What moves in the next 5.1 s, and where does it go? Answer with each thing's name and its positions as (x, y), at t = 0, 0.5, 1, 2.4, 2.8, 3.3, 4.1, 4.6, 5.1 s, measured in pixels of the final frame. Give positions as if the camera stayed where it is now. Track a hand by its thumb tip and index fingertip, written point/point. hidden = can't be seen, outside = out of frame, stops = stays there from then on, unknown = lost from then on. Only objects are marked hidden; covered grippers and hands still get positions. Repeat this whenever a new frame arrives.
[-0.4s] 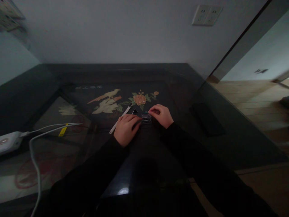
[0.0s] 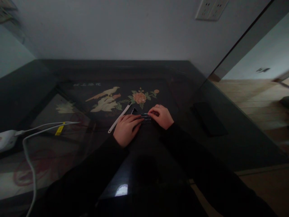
left hand: (140, 124)/(144, 120) (140, 125)/(145, 120) (140, 126)/(145, 122) (145, 119)/(144, 118) (145, 120)/(145, 119) (145, 120)/(144, 119) (141, 116)/(139, 117) (145, 123)/(139, 118) (143, 116)/(147, 117)
right hand: (148, 114)/(148, 115) (148, 114)/(149, 116) (148, 116)/(149, 116) (144, 126)/(144, 115) (144, 126)/(144, 115) (144, 126)/(144, 115) (145, 122)/(144, 107) (142, 123)/(140, 121) (146, 118)/(143, 116)

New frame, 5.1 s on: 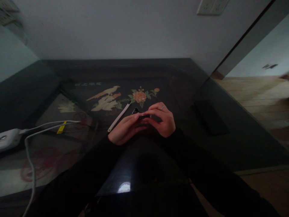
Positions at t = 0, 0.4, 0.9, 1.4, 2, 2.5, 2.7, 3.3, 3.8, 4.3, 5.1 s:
silver and black razor handle: (135, 112) (135, 112) (135, 112) (127, 120) (127, 123) (134, 110) (148, 101) (158, 114) (154, 123) stops
razor blade cartridge with teal strip: (144, 117) (142, 119) (150, 122) (153, 140) (154, 143) (154, 138) (152, 135) (144, 118) (144, 124) stops
left hand: (141, 115)/(146, 115) (138, 119)/(147, 117) (150, 131)/(151, 126) (152, 149)/(153, 137) (152, 149)/(152, 138) (152, 147)/(153, 134) (152, 144)/(152, 133) (146, 124)/(142, 115) (147, 131)/(143, 117) stops
right hand: (144, 117)/(142, 115) (143, 119)/(141, 118) (150, 108)/(146, 113) (133, 114)/(136, 115) (128, 115)/(129, 112) (135, 105)/(136, 104) (147, 100)/(152, 99) (159, 119)/(154, 115) (156, 126)/(151, 126) stops

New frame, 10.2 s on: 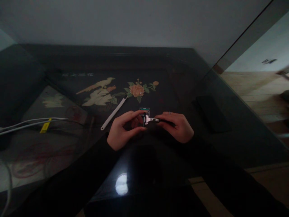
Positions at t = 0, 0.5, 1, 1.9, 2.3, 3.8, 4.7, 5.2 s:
silver and black razor handle: (154, 120) (154, 120) (154, 122) (154, 121) (154, 122) (152, 127) (164, 110) (164, 110)
razor blade cartridge with teal strip: (144, 120) (144, 120) (144, 121) (144, 121) (144, 121) (142, 112) (160, 100) (159, 100)
left hand: (148, 128)/(147, 112) (147, 129)/(147, 112) (145, 127)/(147, 114) (146, 127)/(148, 113) (147, 130)/(147, 113) (140, 116)/(141, 112) (142, 119)/(142, 107) (142, 120)/(143, 110)
right hand: (157, 122)/(152, 120) (156, 123)/(151, 121) (157, 123)/(152, 121) (157, 124)/(152, 120) (155, 124)/(150, 123) (151, 130)/(147, 121) (163, 112)/(164, 111) (163, 112)/(163, 111)

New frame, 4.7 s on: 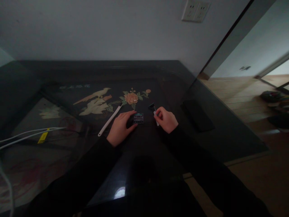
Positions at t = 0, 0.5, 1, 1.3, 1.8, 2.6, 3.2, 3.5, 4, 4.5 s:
razor blade cartridge with teal strip: (139, 115) (139, 117) (139, 120) (141, 125) (140, 128) (141, 128) (140, 127) (140, 128) (141, 123) (139, 128)
clear plastic cartridge case: (139, 118) (139, 120) (139, 123) (141, 129) (142, 131) stops
left hand: (136, 124)/(136, 113) (137, 125)/(137, 116) (136, 129)/(138, 119) (138, 135)/(141, 124) (136, 131)/(139, 127) (137, 132)/(138, 127) (137, 131)/(138, 127) (137, 131)/(138, 129) (137, 127)/(137, 120) (140, 132)/(138, 123)
right hand: (155, 116)/(156, 115) (155, 116)/(155, 116) (156, 113)/(157, 114) (150, 119)/(149, 121) (145, 128)/(143, 127) (145, 128)/(143, 127) (144, 128)/(142, 127) (142, 128)/(142, 128) (143, 121)/(146, 125) (141, 125)/(144, 129)

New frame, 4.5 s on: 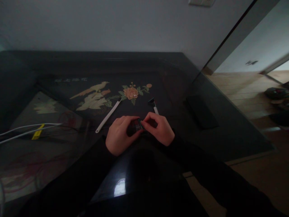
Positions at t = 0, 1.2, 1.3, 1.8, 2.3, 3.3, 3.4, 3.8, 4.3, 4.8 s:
left hand: (140, 129)/(138, 119) (137, 124)/(139, 124) (137, 126)/(139, 126) (137, 128)/(139, 126) (138, 128)/(141, 122) stops
right hand: (141, 122)/(144, 126) (144, 122)/(145, 124) (144, 123)/(145, 125) (144, 127)/(145, 128) (144, 127)/(145, 127) (144, 123)/(144, 123) (143, 124)/(144, 122) (141, 128)/(143, 124) stops

